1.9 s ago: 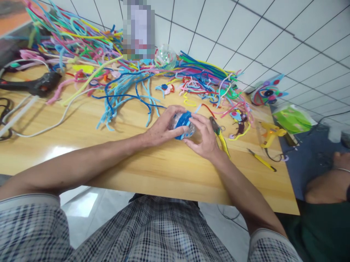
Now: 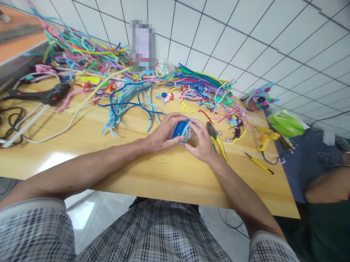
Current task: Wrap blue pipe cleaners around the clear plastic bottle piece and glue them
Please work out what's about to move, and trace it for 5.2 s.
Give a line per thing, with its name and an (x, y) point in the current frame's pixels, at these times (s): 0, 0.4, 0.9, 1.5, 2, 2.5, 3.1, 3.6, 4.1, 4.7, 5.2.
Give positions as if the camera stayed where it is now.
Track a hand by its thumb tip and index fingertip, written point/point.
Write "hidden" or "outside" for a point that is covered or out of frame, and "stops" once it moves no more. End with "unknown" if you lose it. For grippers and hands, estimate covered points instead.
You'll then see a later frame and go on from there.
light blue pipe cleaner: (186, 129) (184, 130) (181, 130) (185, 127) (185, 125) (184, 119) (185, 120) (186, 119) (187, 120) (194, 121) (197, 125)
yellow hot glue gun: (268, 136) (268, 136) (268, 136) (268, 136) (268, 132) (222, 136) (209, 140) (209, 140) (208, 140) (212, 141) (220, 138)
left hand: (184, 140)/(187, 120) (184, 139)/(190, 122) (179, 136)/(187, 124) (183, 139)/(187, 121) (183, 139)/(189, 118) (184, 141)/(182, 110) (183, 141)/(186, 116) (182, 141)/(189, 118) (183, 140)/(190, 122) (185, 140)/(193, 123) (189, 138)/(197, 124)
right hand: (183, 142)/(187, 122) (183, 142)/(186, 121) (181, 140)/(185, 116) (270, 136)/(284, 140) (261, 131)/(266, 135) (214, 143)/(213, 143) (203, 146)/(202, 144) (203, 145)/(200, 142) (202, 145)/(201, 144) (205, 146)/(204, 147) (211, 145)/(212, 144)

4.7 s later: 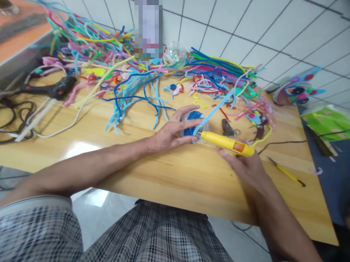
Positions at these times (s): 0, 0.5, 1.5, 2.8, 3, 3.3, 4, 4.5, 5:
yellow hot glue gun: (229, 144) (228, 142) (226, 143) (298, 139) (305, 138) stops
left hand: (195, 142)/(206, 122) (199, 139)/(211, 123) (198, 138)/(211, 123) (196, 140)/(206, 122) (196, 141)/(206, 124) (197, 141)/(208, 123) (199, 143)/(207, 124) (198, 145)/(204, 131) (194, 140)/(201, 130)
right hand: (218, 150)/(217, 150) (227, 149)/(228, 147) (227, 150)/(229, 148) unknown

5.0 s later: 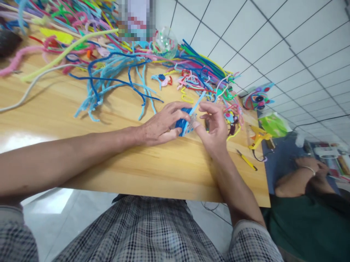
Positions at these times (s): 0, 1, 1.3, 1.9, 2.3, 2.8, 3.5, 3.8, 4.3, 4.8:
light blue pipe cleaner: (190, 116) (186, 124) (186, 124) (186, 125) (187, 120) (186, 124) stops
left hand: (182, 133)/(190, 123) (182, 137)/(190, 122) (183, 137)/(190, 121) (183, 136)/(188, 121) (185, 132)/(185, 110) (184, 137)/(191, 112) (184, 131)/(187, 116) (184, 131)/(187, 116) (186, 130)/(187, 115) (186, 129)/(189, 113)
right hand: (194, 122)/(200, 106) (183, 136)/(186, 115) (183, 135)/(186, 114) (181, 136)/(185, 115) (180, 139)/(188, 117) (180, 139)/(193, 115) (178, 142)/(193, 117) (179, 141)/(192, 118) stops

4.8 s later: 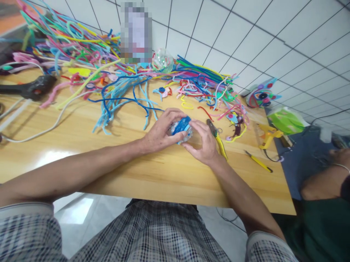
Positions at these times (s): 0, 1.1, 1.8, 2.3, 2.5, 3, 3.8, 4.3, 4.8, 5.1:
clear plastic bottle piece with blue wrapping: (180, 130) (180, 130) (182, 129) (183, 132) (183, 132) (182, 131) (183, 131) (182, 130) (182, 130) (176, 117)
light blue pipe cleaner: (186, 129) (186, 127) (187, 127) (189, 131) (189, 132) (187, 132) (187, 132) (187, 131) (187, 129) (176, 117)
left hand: (186, 134)/(187, 118) (185, 132)/(182, 117) (186, 135)/(187, 118) (187, 140)/(189, 122) (186, 141)/(190, 123) (186, 142)/(189, 124) (185, 137)/(190, 122) (186, 141)/(190, 121) (188, 137)/(189, 119) (171, 103)/(180, 109)
right hand: (182, 143)/(190, 123) (182, 142)/(189, 122) (182, 144)/(187, 125) (192, 134)/(189, 132) (190, 134)/(190, 134) (187, 135)/(190, 130) (186, 133)/(190, 124) (187, 131)/(191, 123) (189, 131)/(192, 122) (201, 128)/(202, 117)

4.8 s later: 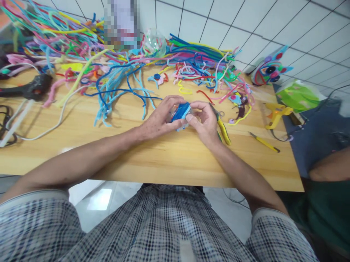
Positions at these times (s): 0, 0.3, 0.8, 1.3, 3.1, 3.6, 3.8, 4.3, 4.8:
clear plastic bottle piece with blue wrapping: (180, 116) (173, 103) (173, 106) (178, 115) stops
light blue pipe cleaner: (185, 114) (174, 103) (173, 103) (180, 114) (183, 114) stops
yellow hot glue gun: (279, 111) (279, 111) (279, 111) (279, 111) (279, 111) (279, 111) (281, 107) (287, 98) (217, 118)
left hand: (186, 122)/(186, 103) (166, 88)/(177, 94) (167, 90)/(182, 98) (180, 120)/(180, 100) (180, 126)/(183, 102) stops
right hand: (187, 116)/(190, 106) (198, 111)/(200, 100) (190, 118)/(195, 105) (217, 103)/(215, 99) unknown

